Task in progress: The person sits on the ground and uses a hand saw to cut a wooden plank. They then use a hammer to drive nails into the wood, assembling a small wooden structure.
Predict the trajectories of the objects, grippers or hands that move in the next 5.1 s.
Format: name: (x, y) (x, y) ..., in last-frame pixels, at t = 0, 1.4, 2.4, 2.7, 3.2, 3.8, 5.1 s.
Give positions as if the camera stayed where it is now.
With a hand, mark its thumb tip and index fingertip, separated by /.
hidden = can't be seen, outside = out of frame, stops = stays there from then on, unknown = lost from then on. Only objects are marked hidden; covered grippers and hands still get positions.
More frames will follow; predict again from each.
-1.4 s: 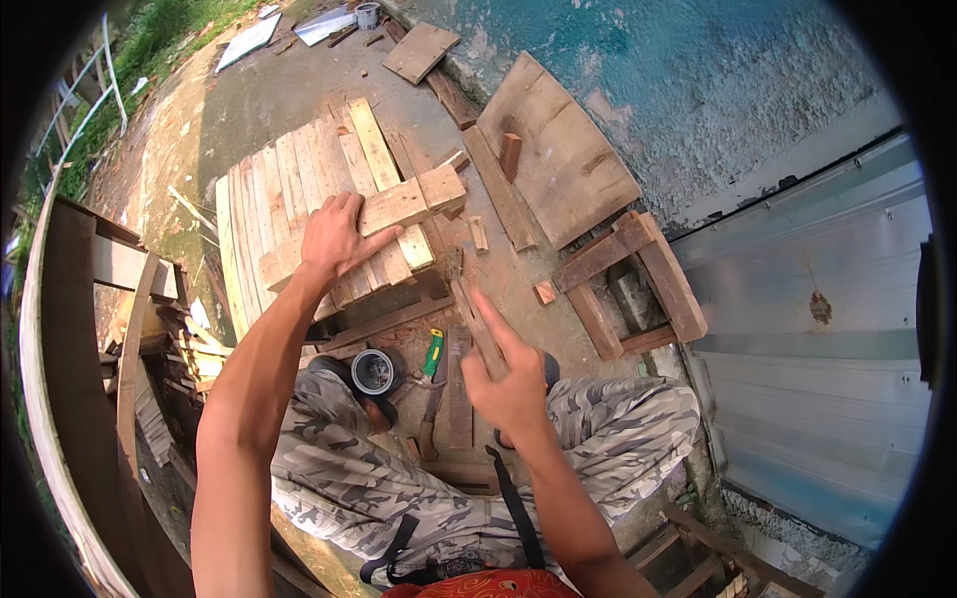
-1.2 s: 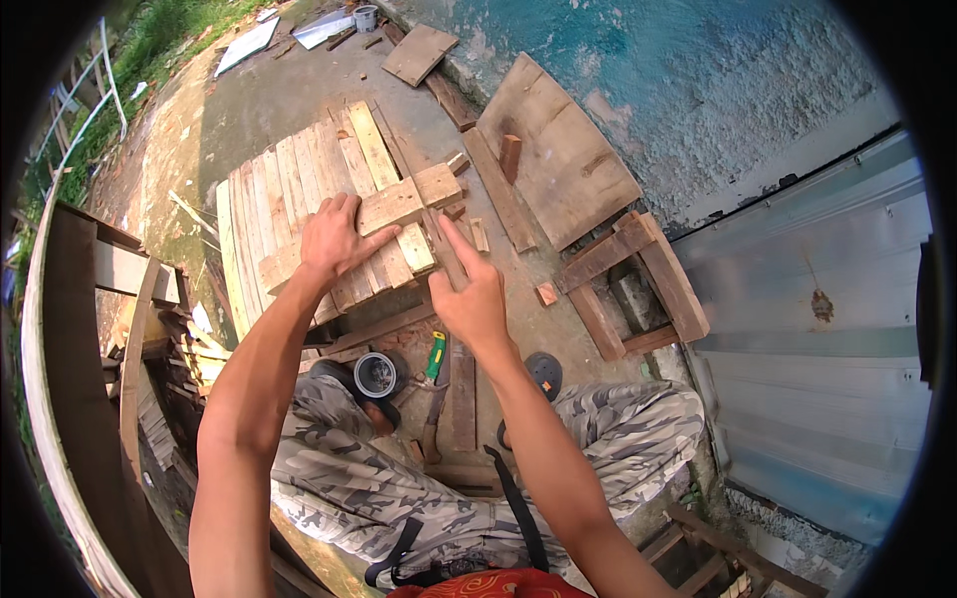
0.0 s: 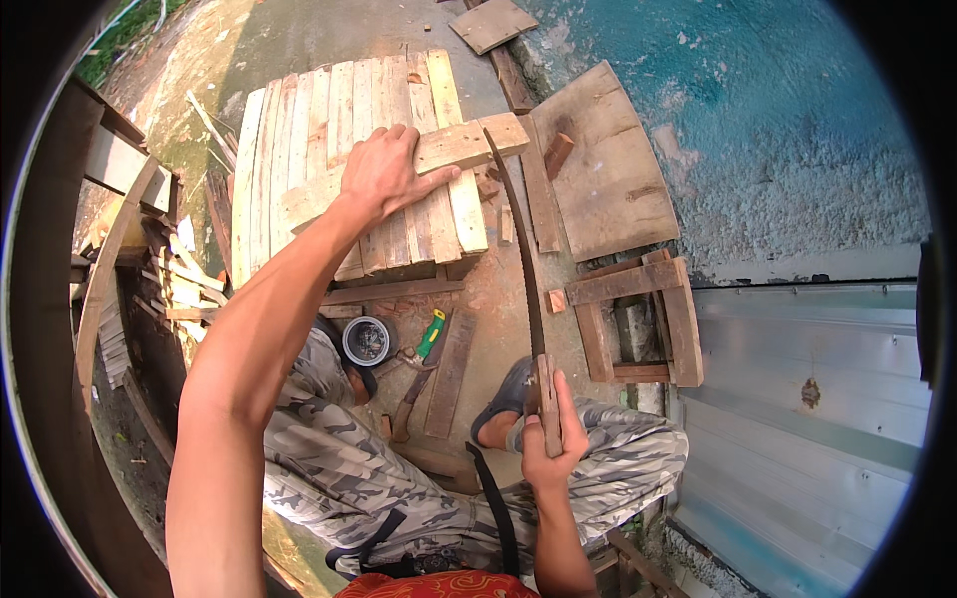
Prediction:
short thick wooden plank: (407, 166) (408, 186) (426, 208) (419, 185) (416, 187) (415, 187) (421, 202)
hand saw with wooden handle: (531, 284) (499, 187) (522, 302) (541, 430) (571, 406) (569, 405) (516, 219)
left hand: (457, 180)/(406, 155) (451, 204)/(406, 168) (465, 233)/(430, 186) (462, 204)/(415, 165) (490, 195)/(486, 168) (483, 211)/(452, 149) (474, 224)/(458, 170)
right hand: (536, 418)/(555, 371) (512, 284)/(535, 221) (516, 411)/(542, 355) (543, 533)/(567, 496) (560, 504)/(587, 469) (556, 495)/(583, 456) (511, 320)/(540, 257)

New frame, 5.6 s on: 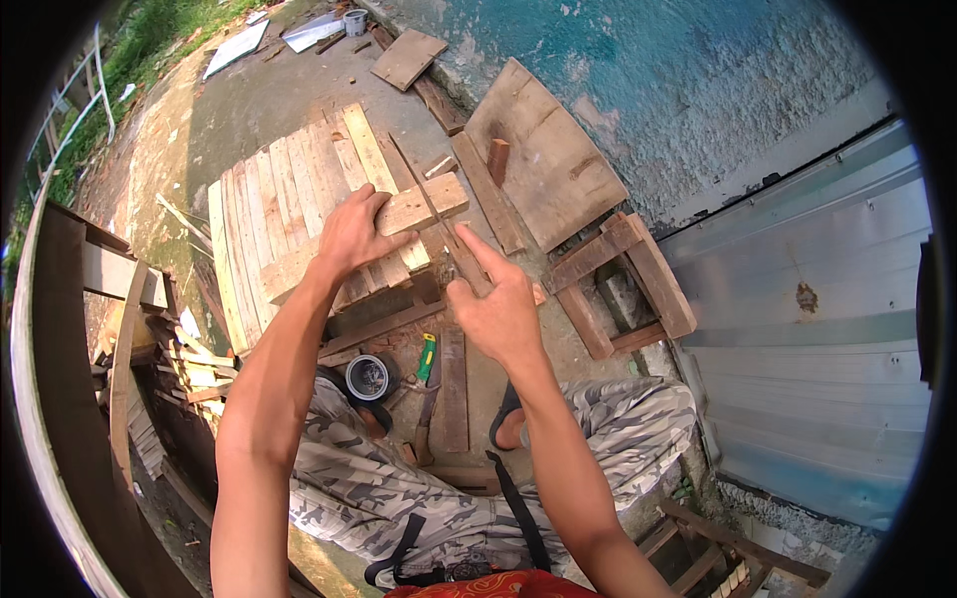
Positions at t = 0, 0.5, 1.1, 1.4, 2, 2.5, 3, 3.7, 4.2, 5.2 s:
short thick wooden plank: (366, 235) (362, 228) (359, 227) (359, 231) (353, 227) (363, 231) (355, 220) stops
hand saw with wooden handle: (435, 214) (429, 209) (429, 227) (456, 285) (409, 195) (444, 252) (438, 263) (427, 242) (429, 228) (422, 211)
left hand: (412, 239)/(385, 202) (404, 233)/(379, 194) (401, 233)/(376, 194) (403, 237)/(378, 197) (398, 236)/(375, 194) (410, 239)/(384, 198) (394, 230)/(367, 191) (393, 231)/(363, 192) (394, 233)/(366, 193) (398, 222)/(369, 185)
right hand: (462, 290)/(469, 228) (454, 292)/(459, 233) (463, 335)/(469, 278) (484, 388)/(488, 322) (435, 278)/(440, 226) (473, 362)/(481, 305) (461, 368)/(470, 303) (448, 334)/(453, 270) (453, 310)/(460, 245) (452, 295)/(457, 237)

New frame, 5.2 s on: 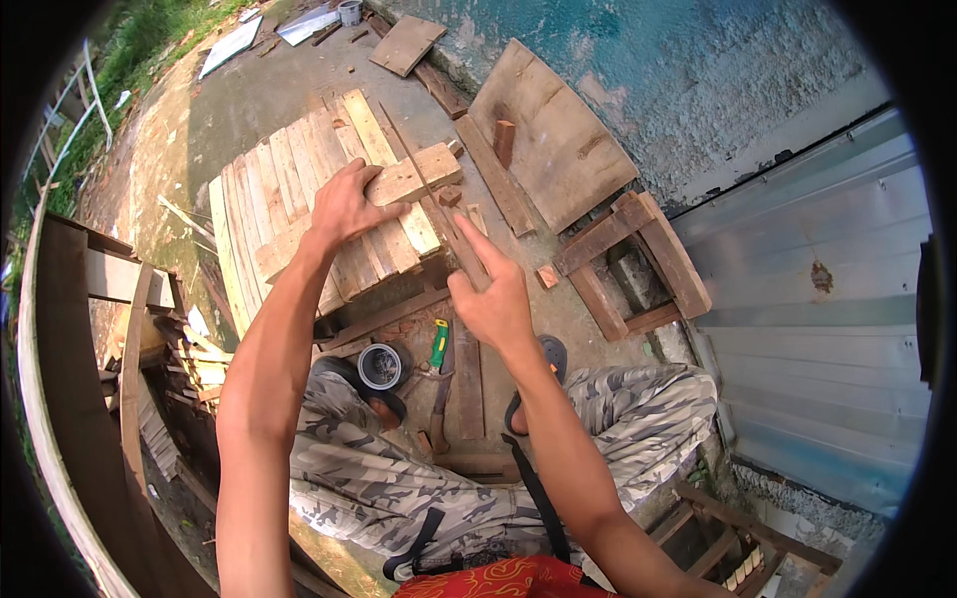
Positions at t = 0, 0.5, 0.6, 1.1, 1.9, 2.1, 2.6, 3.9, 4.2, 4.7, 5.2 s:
short thick wooden plank: (359, 208) (359, 207) (364, 206) (375, 210) (372, 199) (368, 190) (365, 193) (413, 277) (414, 320) (453, 374) (460, 421)
hand saw with wooden handle: (431, 194) (428, 190) (437, 209) (467, 246) (507, 305) (441, 172) (433, 169) (511, 300) (503, 334) (640, 250) (556, 228)
left hand: (406, 207)/(374, 171) (408, 205)/(380, 170) (417, 217)/(395, 172) (425, 218)/(398, 177) (407, 212)/(373, 176) (396, 209)/(369, 171) (387, 206)/(359, 165) (472, 290)/(436, 236) (470, 321)/(433, 269) (490, 353)/(465, 308) (509, 410)/(455, 323)
right hand: (466, 280)/(469, 219) (473, 272)/(468, 210) (475, 298)/(476, 237) (509, 357)/(513, 294) (540, 429)/(548, 362) (445, 256)/(452, 201) (435, 239)/(447, 181) (521, 372)/(538, 304) (531, 411)/(528, 346) (622, 357)/(623, 326) (498, 392)/(537, 362)

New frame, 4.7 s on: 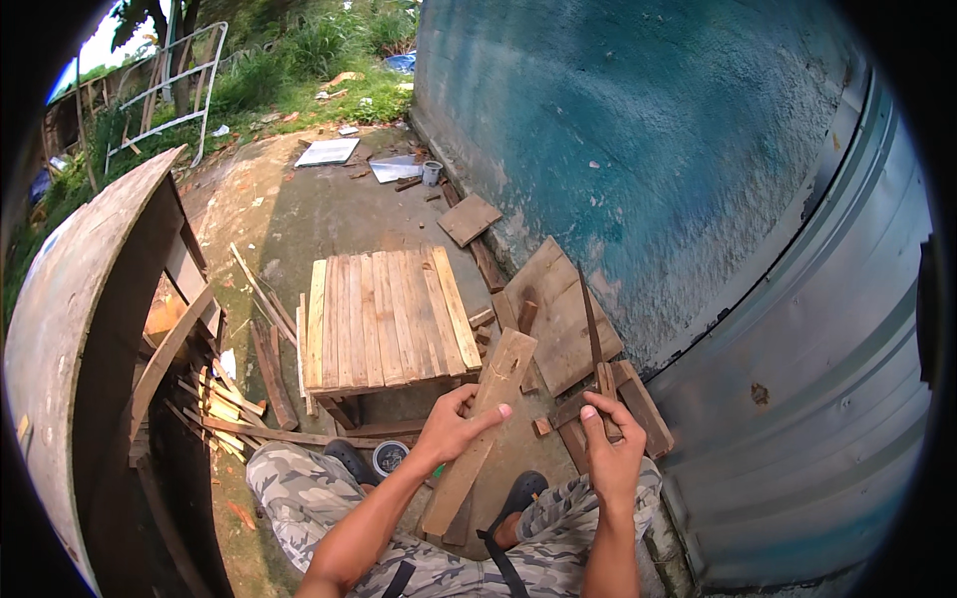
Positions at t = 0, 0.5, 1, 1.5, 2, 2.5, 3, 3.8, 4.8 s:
short thick wooden plank: (477, 432) (483, 444) (481, 446) (487, 469) (479, 457) (492, 450) (507, 470) (492, 427) (425, 345)
hand saw with wooden handle: (597, 351) (556, 335) (549, 356) (572, 367) (524, 380) (533, 382) (525, 372) (531, 457) (506, 420)
left hand: (508, 412)/(492, 397) (516, 439)/(490, 392) (508, 445)/(474, 401) (511, 451)/(491, 401) (493, 441)/(486, 402) (488, 430)/(492, 427) (533, 471)/(523, 445) (506, 454)/(502, 401) (458, 357)/(446, 326)
right hand: (586, 409)/(587, 395) (515, 417)/(538, 408) (519, 416)/(523, 410) (533, 415)/(544, 407) (504, 432)/(508, 429) (519, 439)/(518, 432) (583, 462)/(558, 425) (562, 415)/(551, 408) (515, 492)/(529, 455)

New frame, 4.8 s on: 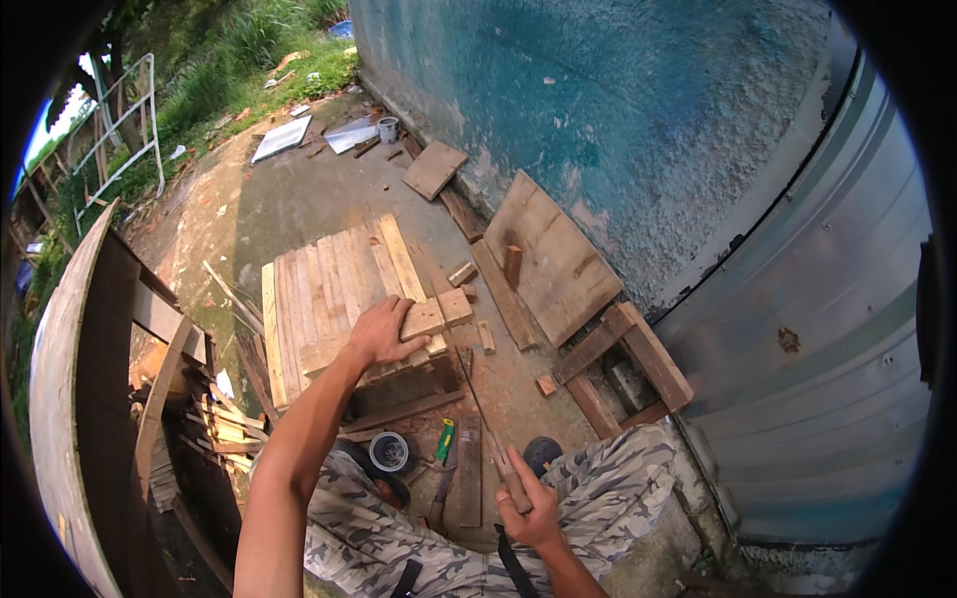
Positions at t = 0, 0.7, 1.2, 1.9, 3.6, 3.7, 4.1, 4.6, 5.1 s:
short thick wooden plank: (387, 332) (391, 337) (386, 327) (387, 325) (395, 333) (397, 338) (405, 377) (380, 424) (369, 456)
hand saw with wooden handle: (481, 411) (463, 390) (465, 392) (437, 320) (549, 434) (549, 427) (525, 383) (509, 405) (496, 408)
left hand: (426, 339)/(408, 303) (426, 344)/(413, 309) (419, 330)/(403, 294) (419, 327)/(401, 286) (427, 323)/(410, 293) (428, 322)/(413, 291) (418, 342)/(401, 301) (375, 373)/(366, 353) (373, 421)/(349, 393)
right hand: (503, 493)/(514, 449) (490, 472)/(502, 434) (489, 467)/(493, 425) (454, 387)/(462, 344) (560, 512)/(571, 475) (558, 497)/(566, 460) (511, 428)/(507, 401) (494, 467)/(496, 439) (433, 390)/(437, 387)

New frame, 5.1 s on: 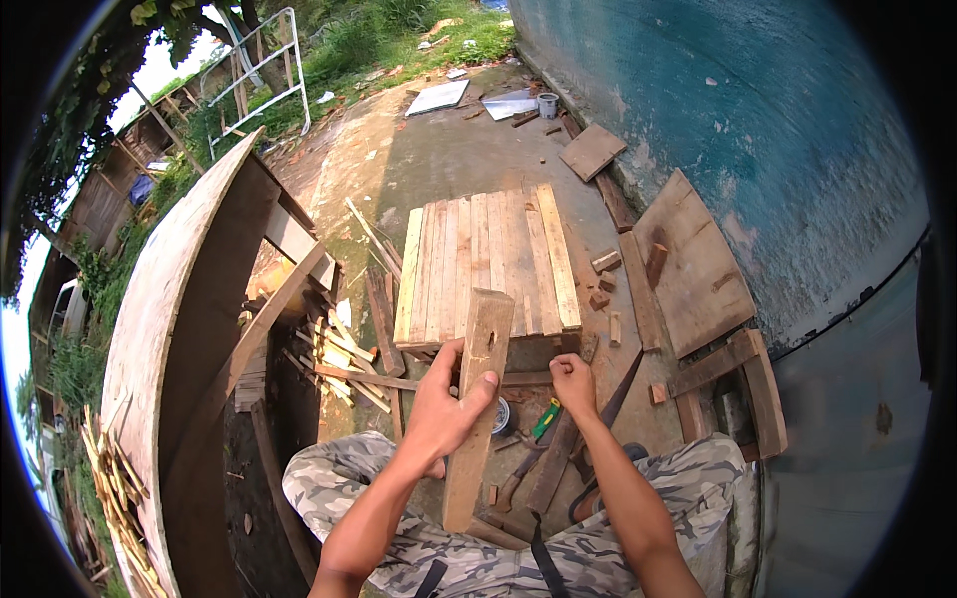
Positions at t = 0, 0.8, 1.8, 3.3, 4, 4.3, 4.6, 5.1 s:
short thick wooden plank: (476, 408) (465, 439) (496, 414) (419, 286) (479, 263) stops
rusty machete with round wooden handle: (523, 466) (523, 466) (523, 466) (562, 436) (505, 239) (454, 235) stops
left hand: (493, 375)/(475, 343) (492, 428)/(438, 365) (506, 420)/(480, 358) (393, 249)/(414, 240) (449, 197)/(455, 199) (444, 194)/(473, 203) (444, 187)/(471, 194) (448, 186)/(468, 194)
right hand: (552, 366)/(556, 364) (504, 378)/(501, 367) (485, 419)/(496, 365) (553, 448)/(551, 456) (513, 379)/(539, 327) (474, 362)/(501, 312) (483, 359)/(508, 311) (486, 362)/(508, 306)

